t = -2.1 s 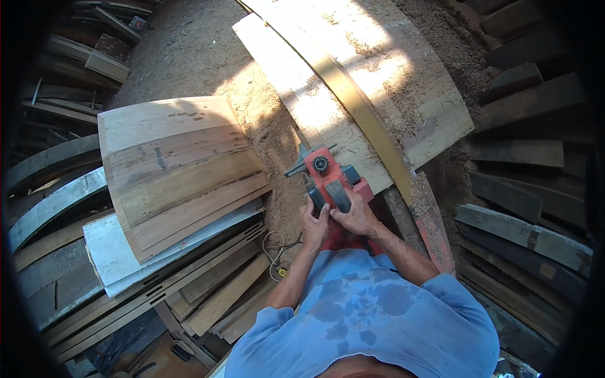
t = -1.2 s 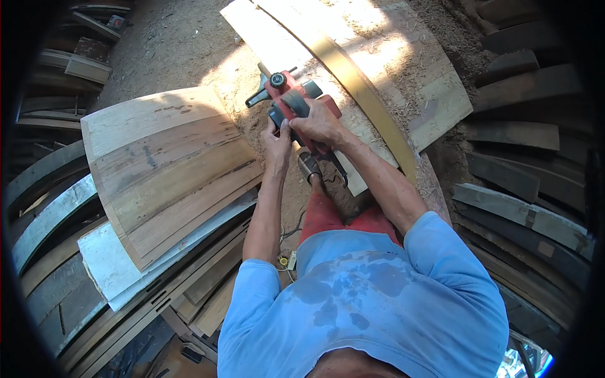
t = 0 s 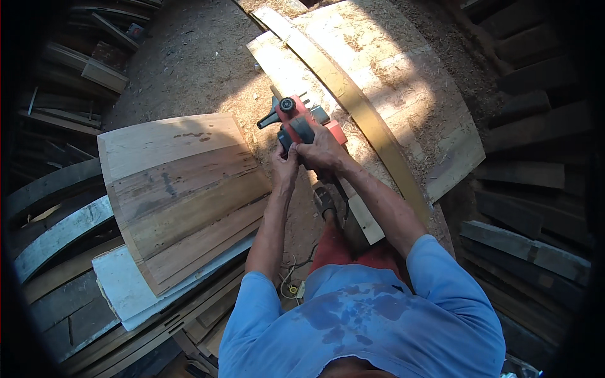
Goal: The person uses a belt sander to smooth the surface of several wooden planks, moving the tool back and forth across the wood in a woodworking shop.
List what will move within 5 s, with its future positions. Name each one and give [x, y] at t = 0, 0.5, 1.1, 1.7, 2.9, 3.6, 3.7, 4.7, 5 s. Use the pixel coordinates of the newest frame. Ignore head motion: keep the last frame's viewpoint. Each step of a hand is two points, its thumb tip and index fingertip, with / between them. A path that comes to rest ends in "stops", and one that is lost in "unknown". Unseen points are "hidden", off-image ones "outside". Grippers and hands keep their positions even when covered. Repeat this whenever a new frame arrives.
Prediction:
red electric hand planer: [301, 124] [319, 151] [360, 231] [297, 119] [363, 234] [297, 119] [286, 100] [361, 233] [335, 181]
left hand: [294, 142]/[295, 137] [312, 169]/[311, 162] [356, 251]/[344, 236] [290, 137]/[290, 130] [357, 253]/[345, 238] [290, 137]/[290, 130] [277, 113]/[279, 107] [356, 251]/[345, 236] [325, 196]/[322, 187]
right hand: [295, 147]/[297, 138] [317, 178]/[320, 165] [365, 264]/[367, 250] [293, 140]/[295, 131] [367, 266]/[369, 253] [296, 144]/[295, 136] [279, 116]/[282, 111] [366, 267]/[368, 252] [335, 210]/[339, 197]

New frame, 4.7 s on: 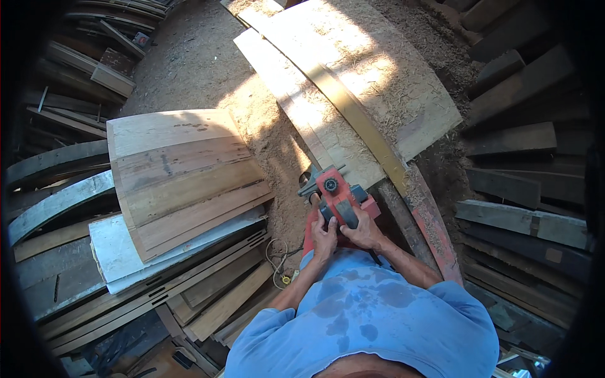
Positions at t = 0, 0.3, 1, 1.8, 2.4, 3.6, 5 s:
red electric hand planer: [337, 198] [306, 146] [265, 83] [255, 69] [261, 77] [240, 48] [247, 62]
left hand: [335, 219]/[324, 206] [300, 162]/[299, 157] [260, 98]/[263, 96] [251, 85]/[252, 83] [257, 96]/[256, 93] [235, 57]/[239, 58] [238, 75]/[248, 77]
right hand: [341, 229]/[345, 215] [304, 168]/[309, 159] [259, 95]/[261, 92] [247, 79]/[250, 74] [253, 90]/[258, 82] [232, 54]/[236, 53] [241, 70]/[241, 70]

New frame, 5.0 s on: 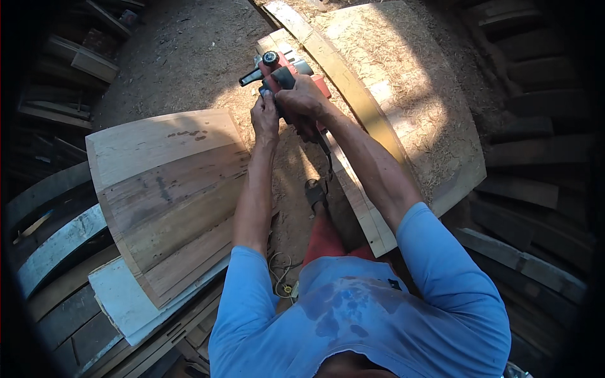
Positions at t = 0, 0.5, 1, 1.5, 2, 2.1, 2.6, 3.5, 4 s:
red electric hand planer: [283, 79] [341, 187] [367, 250] [337, 177] [367, 247] [362, 233] [302, 105] [361, 229] [320, 140]
left hand: [266, 92]/[278, 95] [332, 203]/[327, 191] [360, 267]/[353, 255] [327, 190]/[325, 178] [359, 261]/[351, 248] [355, 253]/[345, 239] [292, 121]/[293, 116] [354, 247]/[344, 233] [314, 164]/[307, 153]
right hand: [280, 97]/[276, 93] [338, 215]/[342, 200] [368, 280]/[372, 266] [336, 207]/[336, 189] [368, 275]/[370, 259] [364, 267]/[366, 251] [299, 126]/[297, 115] [362, 262]/[365, 246] [317, 168]/[322, 156]

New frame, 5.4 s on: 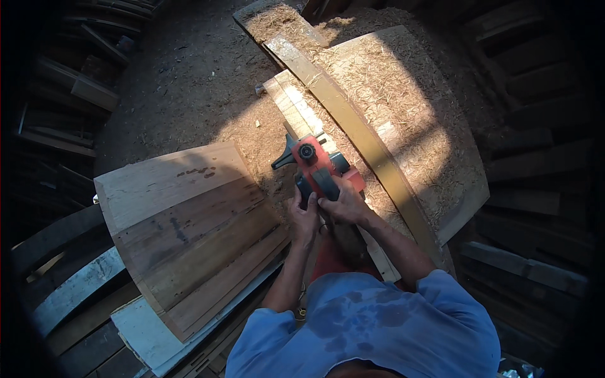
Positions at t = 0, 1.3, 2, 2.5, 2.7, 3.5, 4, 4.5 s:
red electric hand planer: [319, 171] [277, 104] [322, 173] [350, 222] [322, 174] [346, 212] [373, 267] [318, 171]
left hand: [312, 193]/[305, 181] [272, 121]/[271, 119] [317, 195]/[306, 184] [346, 243]/[335, 232] [317, 192]/[310, 184] [337, 227]/[333, 215] [367, 283]/[358, 272] [309, 186]/[309, 177]
right hand: [319, 200]/[320, 184] [271, 123]/[273, 115] [322, 203]/[325, 187] [353, 255]/[354, 240] [322, 204]/[322, 189] [348, 240]/[348, 224] [377, 296]/[378, 282] [319, 198]/[318, 187]

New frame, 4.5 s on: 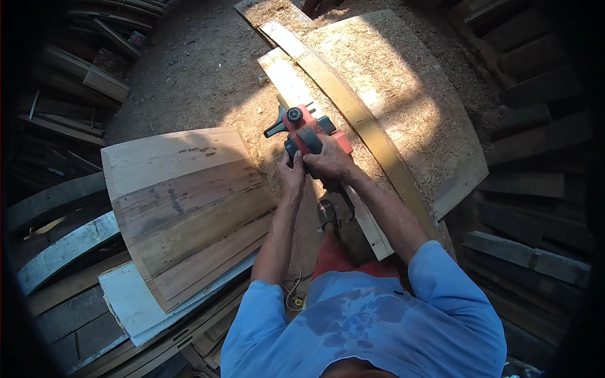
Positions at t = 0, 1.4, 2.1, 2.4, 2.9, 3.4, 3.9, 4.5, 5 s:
red electric hand planer: [305, 134] [374, 249] [281, 97] [253, 58] [284, 100] [309, 141] [266, 78] [362, 230] [348, 206]
left hand: [298, 150]/[298, 144] [352, 248]/[344, 238] [283, 127]/[285, 123] [254, 85]/[261, 86] [289, 136]/[285, 131] [313, 179]/[304, 169] [267, 98]/[270, 97] [346, 234]/[335, 224] [333, 208]/[331, 199]
right hand: [303, 156]/[304, 148] [362, 262]/[365, 249] [288, 132]/[292, 122] [257, 81]/[258, 79] [291, 136]/[295, 125] [317, 186]/[322, 174] [267, 98]/[267, 95] [354, 245]/[355, 231] [341, 221]/[344, 208]

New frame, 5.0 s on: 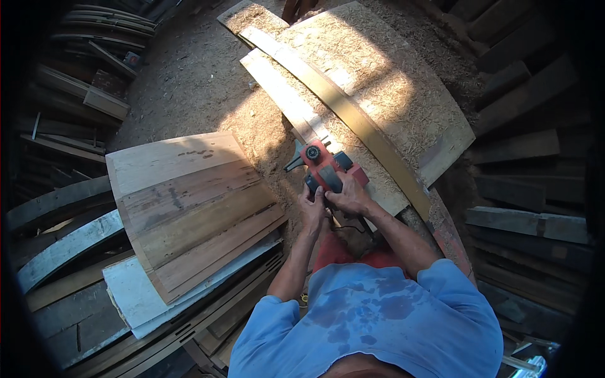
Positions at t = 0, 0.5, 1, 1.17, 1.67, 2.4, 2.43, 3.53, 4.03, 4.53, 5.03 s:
red electric hand planer: [324, 170] [292, 158] [327, 235] [346, 244] [382, 260] hidden hidden [371, 234] [371, 234] [371, 234] hidden
left hand: [320, 187]/[318, 179] [254, 154]/[247, 150] [337, 180]/[329, 157] [350, 210]/[348, 184] [351, 228]/[350, 194] [339, 228]/[350, 198] [337, 228]/[348, 198] [390, 260]/[411, 248] [420, 217]/[443, 212] [407, 241]/[427, 227] [391, 332]/[395, 326]
right hand: [326, 194]/[330, 184] [287, 179]/[291, 167] [328, 255]/[330, 243] [344, 265]/[352, 247] [382, 267]/[390, 261] [374, 247]/[381, 246] [371, 248]/[379, 246] [333, 290]/[329, 289] [334, 300]/[331, 299] [342, 304]/[341, 300] [347, 332]/[345, 328]

